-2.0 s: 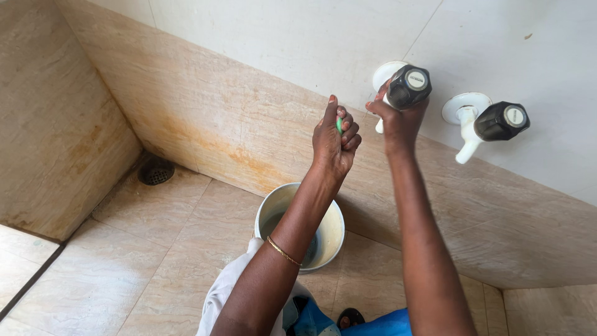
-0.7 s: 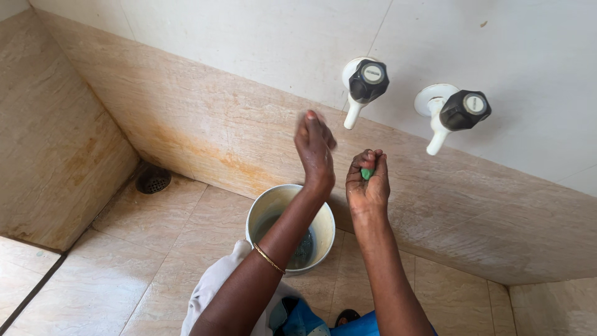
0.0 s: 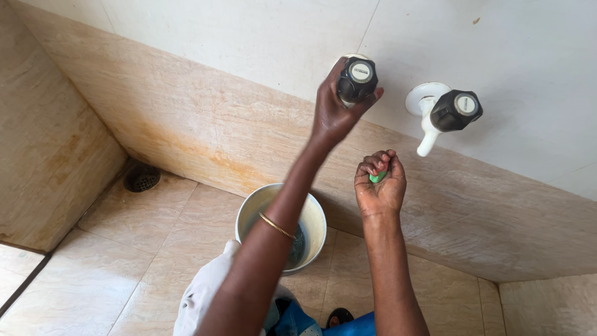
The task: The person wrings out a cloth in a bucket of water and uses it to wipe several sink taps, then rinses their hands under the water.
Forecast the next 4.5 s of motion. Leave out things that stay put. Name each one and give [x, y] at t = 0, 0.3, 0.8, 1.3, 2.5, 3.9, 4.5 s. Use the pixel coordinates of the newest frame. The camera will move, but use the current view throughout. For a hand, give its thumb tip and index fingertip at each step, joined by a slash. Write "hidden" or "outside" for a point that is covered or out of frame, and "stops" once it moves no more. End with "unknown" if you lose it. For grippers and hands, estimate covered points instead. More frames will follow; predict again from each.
small green and pink soap bar: [377, 175] [373, 176] [369, 174] [371, 173] [374, 173] [367, 173] [367, 168]
left hand: [379, 93]/[367, 77] [346, 116]/[340, 93] [365, 104]/[356, 108] [369, 110]/[341, 120] [356, 111]/[346, 120] [355, 112]/[345, 120] [351, 132]/[356, 150]
right hand: [391, 154]/[391, 157] [388, 153]/[388, 156] [384, 150]/[383, 153] [385, 149]/[386, 152] [387, 151]/[387, 154] [378, 151]/[377, 152] [384, 151]/[374, 141]

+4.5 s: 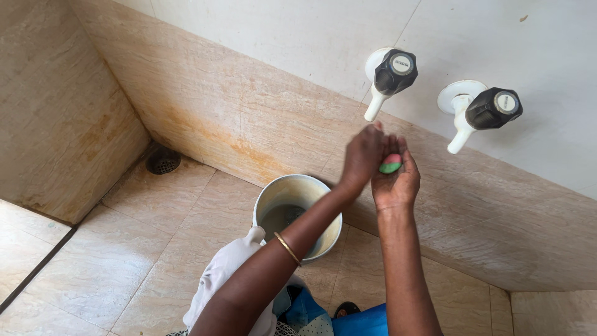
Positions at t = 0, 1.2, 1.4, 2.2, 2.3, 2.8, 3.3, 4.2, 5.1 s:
small green and pink soap bar: [390, 164] [411, 171] [454, 180] outside outside outside hidden hidden hidden
left hand: [376, 127]/[380, 146] [403, 150]/[401, 178] [412, 155]/[400, 184] outside outside outside [372, 7]/[384, 13] [374, 84]/[389, 74] [383, 82]/[391, 77]
right hand: [409, 149]/[399, 138] [423, 167]/[418, 156] [484, 164]/[469, 156] outside outside outside [459, 102]/[444, 76] [388, 53]/[393, 70] [425, 35]/[403, 56]

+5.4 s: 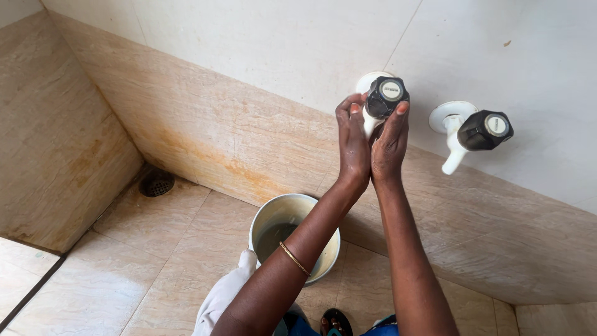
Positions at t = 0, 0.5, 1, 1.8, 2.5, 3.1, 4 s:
left hand: [350, 108]/[361, 100] [330, 80]/[338, 96] [431, 90]/[410, 100] [416, 59]/[407, 90] [394, 126]/[406, 94] [393, 120]/[391, 107] [391, 127]/[380, 85]
right hand: [409, 109]/[377, 93] [365, 109]/[377, 81] [358, 109]/[376, 96] [351, 113]/[374, 97] [344, 125]/[367, 94] [353, 105]/[370, 84] [372, 83]/[381, 75]

